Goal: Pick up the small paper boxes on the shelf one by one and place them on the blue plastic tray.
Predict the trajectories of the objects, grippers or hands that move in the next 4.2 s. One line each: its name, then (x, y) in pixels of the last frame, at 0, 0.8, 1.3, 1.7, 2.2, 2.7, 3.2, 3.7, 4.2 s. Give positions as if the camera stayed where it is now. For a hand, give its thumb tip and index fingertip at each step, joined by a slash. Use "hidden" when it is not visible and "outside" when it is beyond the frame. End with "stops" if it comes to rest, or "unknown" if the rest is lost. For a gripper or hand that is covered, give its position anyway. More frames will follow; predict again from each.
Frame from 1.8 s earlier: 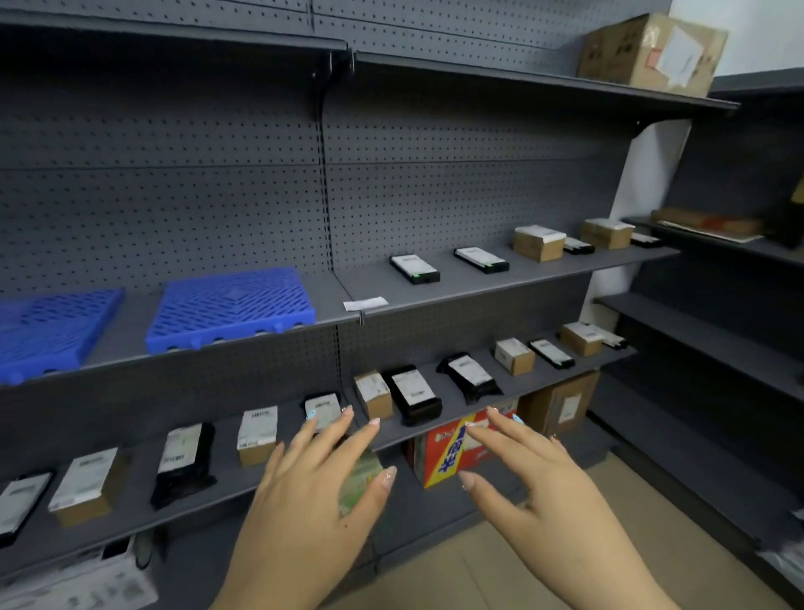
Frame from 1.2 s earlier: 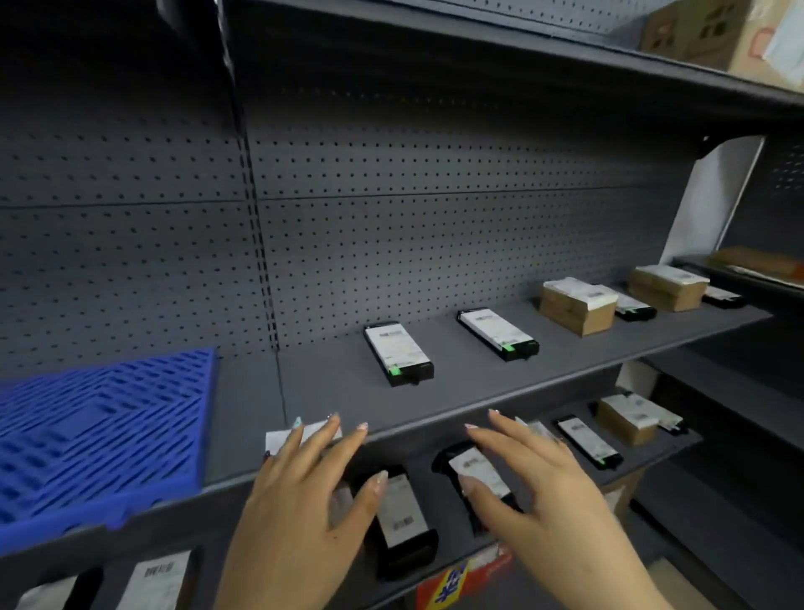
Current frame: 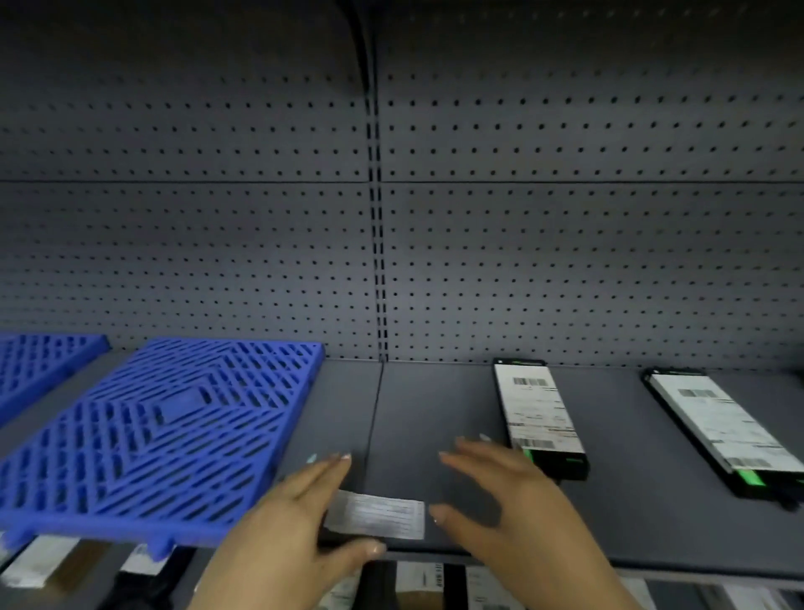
white paper label: (376, 514) (377, 515) (379, 504) (371, 501) (143, 488) outside outside outside outside
left hand: (389, 541)/(360, 427) (370, 523)/(383, 465) (365, 519)/(382, 456) (346, 526)/(379, 441) (105, 499)/(155, 459) outside outside outside outside
right hand: (422, 517)/(426, 445) (379, 541)/(395, 477) (388, 529)/(395, 470) (375, 514)/(388, 475) (130, 478)/(169, 474) outside outside outside outside

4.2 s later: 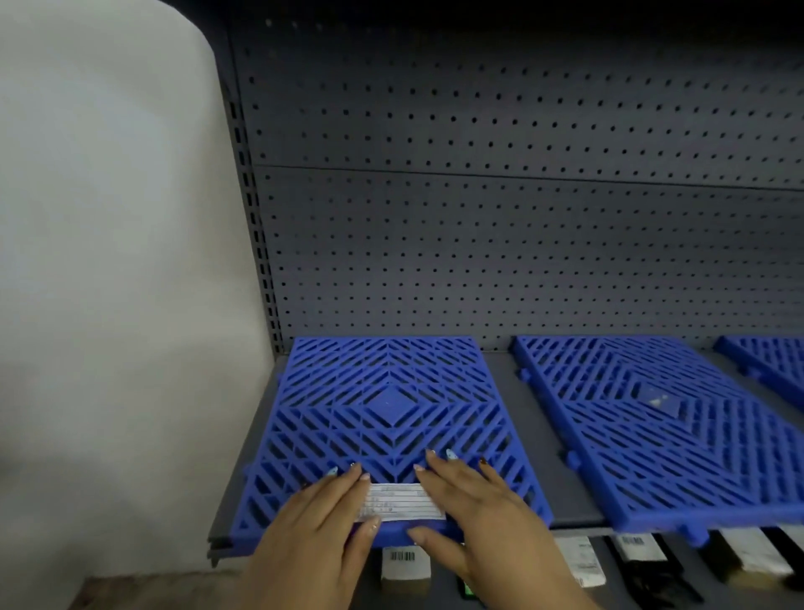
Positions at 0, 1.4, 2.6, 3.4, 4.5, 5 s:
white paper label: (402, 502) hidden hidden hidden (536, 498) (536, 498)
white paper label: outside outside outside outside outside (741, 474)
left hand: (379, 496)/(382, 516) outside outside outside outside (779, 477)/(712, 447)
right hand: (426, 539)/(404, 449) outside outside outside outside (792, 487)/(704, 433)

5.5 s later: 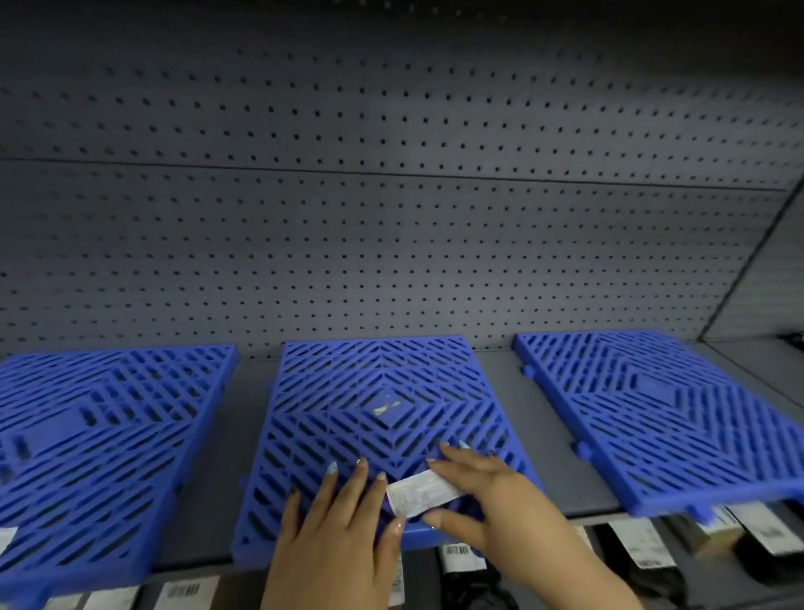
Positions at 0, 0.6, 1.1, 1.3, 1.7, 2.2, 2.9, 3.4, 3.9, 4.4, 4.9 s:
white paper label: hidden outside outside outside outside outside (782, 437) (733, 462) (746, 463) stops
left hand: (412, 506)/(391, 452) (749, 494)/(640, 430) outside outside outside outside outside/(766, 399) (747, 464)/(706, 418) (748, 449)/(715, 407) outside unknown
right hand: (423, 512)/(418, 445) (802, 544)/(720, 458) outside outside outside outside outside/(760, 405) outside/(752, 443) outside/(760, 428) outside unknown

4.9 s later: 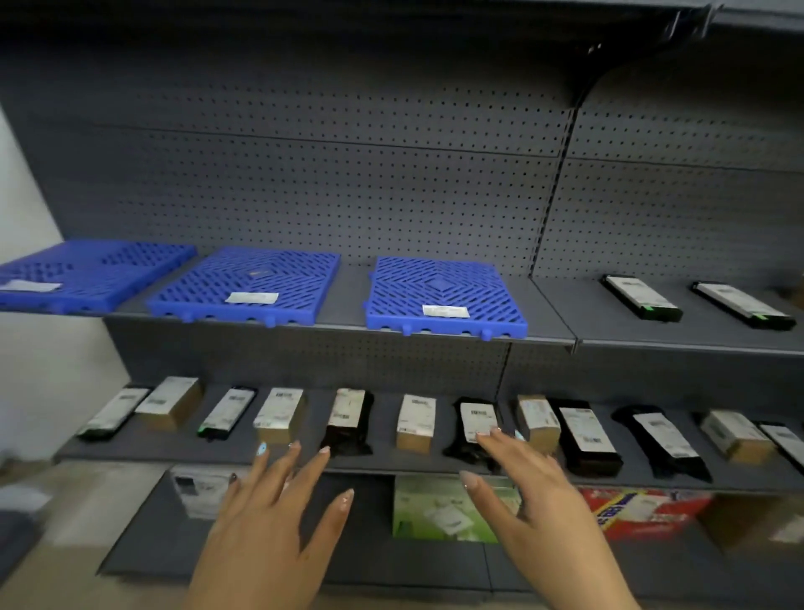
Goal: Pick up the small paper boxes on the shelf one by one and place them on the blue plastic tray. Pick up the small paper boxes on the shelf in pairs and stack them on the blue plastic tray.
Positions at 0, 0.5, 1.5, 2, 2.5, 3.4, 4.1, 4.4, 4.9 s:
small cardboard box with white label: outside outside outside outside outside outside outside outside (755, 320)
left hand: (336, 511)/(333, 426) (168, 563)/(194, 432) outside/(787, 383) outside outside outside outside outside outside
right hand: (470, 482)/(462, 423) (309, 548)/(346, 439) outside outside outside outside outside outside outside

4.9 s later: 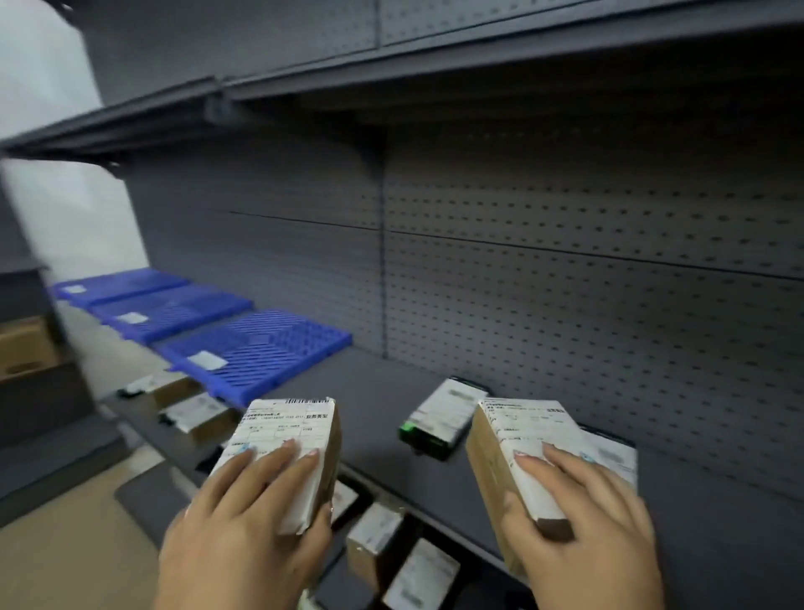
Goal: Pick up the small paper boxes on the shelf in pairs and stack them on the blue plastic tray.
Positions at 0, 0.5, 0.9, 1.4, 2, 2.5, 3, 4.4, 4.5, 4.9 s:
small cardboard box with white label: (283, 459) outside outside outside (63, 268) (146, 263) stops
small cardboard box with white label: (528, 465) (166, 390) (47, 323) (13, 297) (111, 261) (165, 265) (160, 261) (160, 268) stops
left hand: (325, 510)/(317, 461) outside outside outside (49, 264)/(60, 258) (122, 262)/(135, 261) (121, 254)/(141, 254) (4, 336)/(27, 334) (29, 349)/(50, 347) (115, 385)/(131, 379)
right hand: (513, 501)/(510, 463) (128, 411)/(138, 392) (19, 333)/(29, 323) outside (76, 257)/(94, 255) (123, 256)/(140, 262) (116, 254)/(141, 248) (13, 352)/(39, 349) (41, 365)/(65, 363) (137, 406)/(155, 397)

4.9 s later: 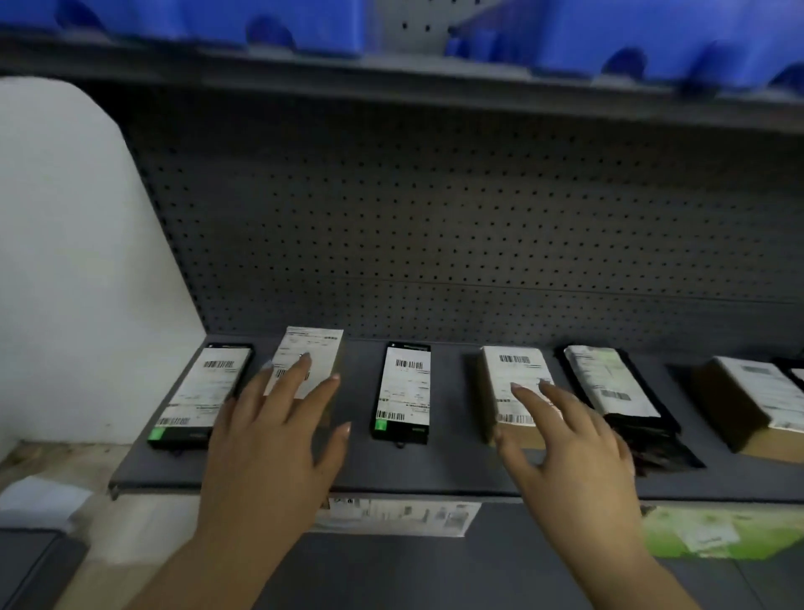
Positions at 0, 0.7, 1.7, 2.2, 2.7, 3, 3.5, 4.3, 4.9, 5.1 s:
small cardboard box with white label: (305, 365) (314, 361) hidden hidden hidden outside outside outside hidden hidden
small cardboard box with white label: (516, 390) (514, 381) hidden hidden hidden outside outside outside hidden hidden
left hand: (342, 427)/(328, 387) (335, 400)/(328, 362) unknown
right hand: (495, 439)/(511, 393) (487, 406)/(497, 376) unknown

